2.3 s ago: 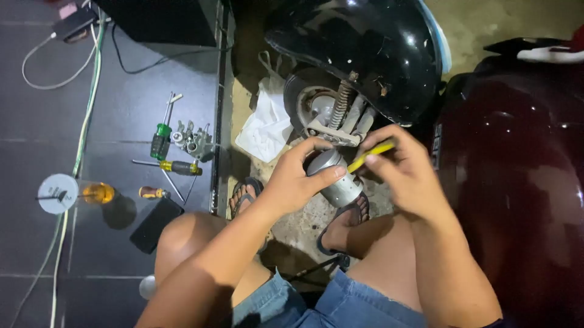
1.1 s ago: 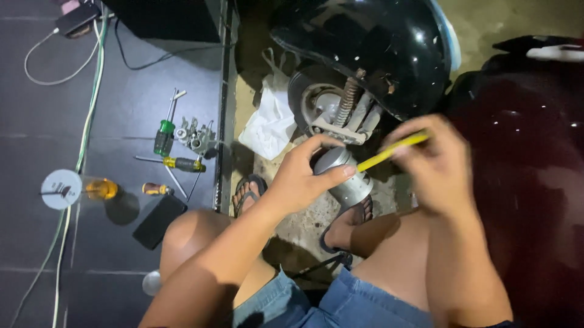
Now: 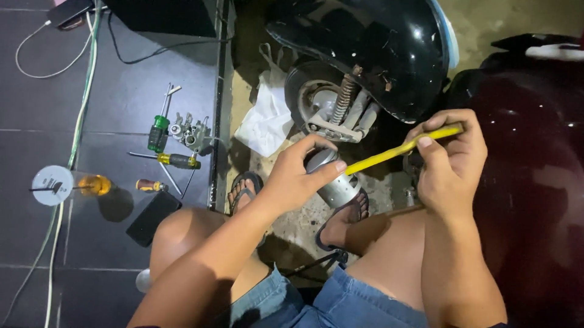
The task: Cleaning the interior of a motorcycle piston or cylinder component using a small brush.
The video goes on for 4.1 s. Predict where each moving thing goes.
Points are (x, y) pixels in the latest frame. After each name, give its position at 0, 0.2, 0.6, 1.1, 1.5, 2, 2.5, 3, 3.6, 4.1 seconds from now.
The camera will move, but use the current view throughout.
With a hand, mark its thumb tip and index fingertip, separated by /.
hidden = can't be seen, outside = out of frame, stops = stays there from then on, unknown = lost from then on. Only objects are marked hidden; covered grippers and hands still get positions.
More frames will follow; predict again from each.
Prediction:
silver metal piston: (332, 180) (324, 179) (338, 182) (314, 164) (302, 152) (317, 172) (319, 175) (322, 179) (320, 179) (316, 175)
yellow toothbrush: (392, 153) (378, 156) (417, 155) (441, 142) (413, 153) (381, 150) (360, 164) (377, 167) (377, 169) (353, 175)
left hand: (338, 169)/(333, 152) (330, 165)/(324, 151) (344, 173)/(342, 153) (310, 159)/(318, 133) (309, 146)/(304, 121) (323, 149)/(318, 150) (323, 148)/(326, 156) (331, 148)/(328, 163) (330, 158)/(330, 159) (324, 153)/(331, 154)
right hand: (424, 142)/(435, 125) (408, 146)/(416, 131) (456, 146)/(470, 123) (492, 135)/(514, 120) (451, 150)/(457, 145) (399, 142)/(399, 139) (372, 161)/(381, 151) (390, 158)/(396, 164) (397, 160)/(398, 165) (366, 174)/(375, 172)

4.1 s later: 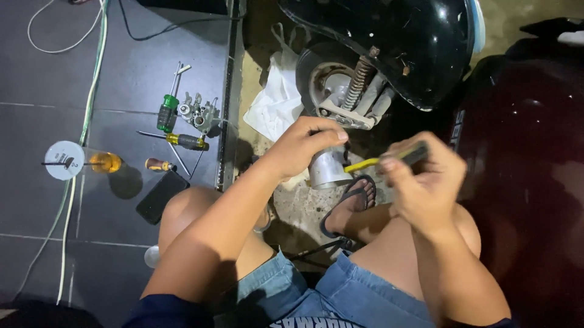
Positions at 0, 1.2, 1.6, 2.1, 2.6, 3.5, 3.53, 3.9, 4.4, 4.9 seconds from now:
silver metal piston: (329, 162) (330, 162) (328, 162) (328, 156) (333, 147) (331, 149) stops
yellow toothbrush: (370, 162) (352, 173) (354, 170) (367, 160) (380, 151) (359, 160) (365, 159) (367, 163) (372, 164) (365, 162)
left hand: (339, 139)/(346, 141) (340, 141)/(347, 142) (338, 141)/(346, 141) (337, 133)/(341, 128) (345, 133)/(339, 119) stops
right hand: (384, 162)/(393, 160) (372, 177)/(365, 170) (388, 166)/(378, 163) (393, 145)/(380, 163) (410, 133)/(397, 160) (377, 160)/(364, 160) (389, 158)/(375, 160) (390, 164)/(381, 162) (387, 174)/(392, 162) (396, 151)/(388, 159)

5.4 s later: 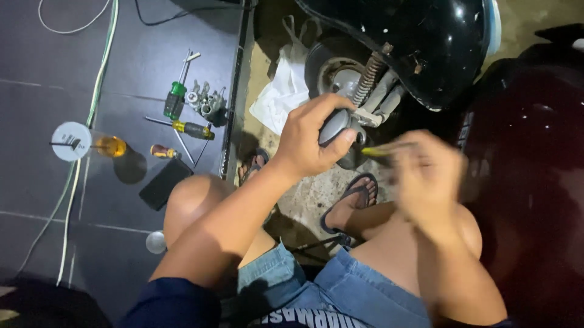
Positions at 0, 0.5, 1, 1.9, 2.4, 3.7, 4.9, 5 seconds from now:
silver metal piston: (343, 138) (354, 130) (352, 133) (355, 116) (331, 114) (348, 127) (353, 148) (353, 149)
yellow toothbrush: (374, 151) (400, 140) (395, 132) (377, 131) (353, 128) (357, 148) (351, 157) (354, 194)
left hand: (351, 135)/(352, 109) (362, 134)/(360, 103) (356, 152)/(354, 114) (354, 139)/(358, 91) (343, 135)/(314, 78) (352, 169)/(355, 91) (350, 184)/(367, 119) (351, 187)/(367, 119)
right hand: (399, 151)/(391, 149) (436, 133)/(420, 145) (423, 128)/(410, 131) (385, 164)/(395, 142) (365, 165)/(367, 145) (365, 197)/(355, 179) (361, 210)/(350, 193) (358, 249)/(347, 229)

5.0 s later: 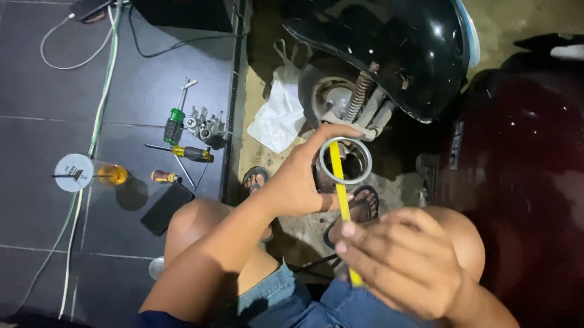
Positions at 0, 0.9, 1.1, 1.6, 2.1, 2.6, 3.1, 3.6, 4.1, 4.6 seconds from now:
yellow toothbrush: (345, 210) (348, 168) (350, 169) (347, 165) (345, 164) (350, 174) (350, 173) (350, 171) (349, 182) (339, 184)
left hand: (344, 203)/(354, 136) (342, 201)/(351, 132) (342, 201)/(352, 132) (340, 196)/(349, 128) (334, 197)/(353, 131) (341, 198)/(352, 133) (341, 198)/(352, 133) (336, 197)/(348, 129) (339, 199)/(348, 127) (332, 193)/(344, 128)
right hand: (350, 264)/(339, 244) (357, 218)/(349, 197) (362, 221)/(353, 203) (360, 217)/(351, 198) (349, 221)/(347, 204) (358, 232)/(346, 212) (357, 228)/(345, 207) (359, 221)/(346, 208) (357, 231)/(344, 218) (346, 222)/(340, 222)

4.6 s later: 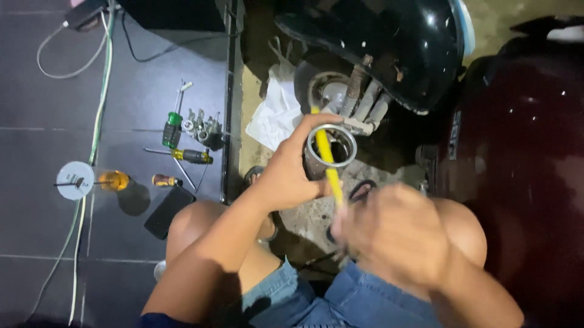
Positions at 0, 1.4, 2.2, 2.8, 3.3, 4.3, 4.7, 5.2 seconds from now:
silver metal piston: (329, 152) (336, 159) (317, 135) (326, 144) (334, 154) (331, 151) (336, 154) (339, 156)
yellow toothbrush: (333, 179) (337, 162) (360, 234) (380, 192) (393, 157) (397, 156) (377, 169) (372, 175)
left hand: (328, 189)/(337, 123) (336, 195)/(345, 130) (324, 155)/(318, 104) (334, 173)/(330, 109) (341, 183)/(338, 126) (341, 171)/(327, 120) (333, 177)/(335, 122) (337, 178)/(337, 124)
right hand: (341, 217)/(335, 217) (352, 212)/(340, 194) (362, 285)/(358, 263) (380, 193)/(368, 171) (391, 164)/(393, 129) (391, 162)/(390, 142) (378, 178)/(376, 160) (375, 185)/(368, 165)

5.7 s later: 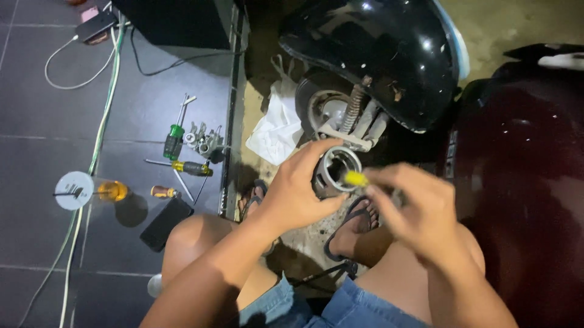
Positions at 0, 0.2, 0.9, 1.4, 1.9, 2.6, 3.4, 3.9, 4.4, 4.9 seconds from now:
yellow toothbrush: (370, 183) (375, 171) (367, 197) (371, 182) (378, 176) (366, 193) (364, 189) (363, 196) (368, 196) (374, 190)
right hand: (368, 190)/(367, 175) (375, 173)/(368, 166) (361, 200)/(353, 192) (368, 184)/(360, 173) (373, 178)/(367, 168) (362, 194)/(356, 187) (362, 192)/(357, 185) (360, 196)/(352, 194) (369, 197)/(362, 194) (375, 193)/(370, 190)

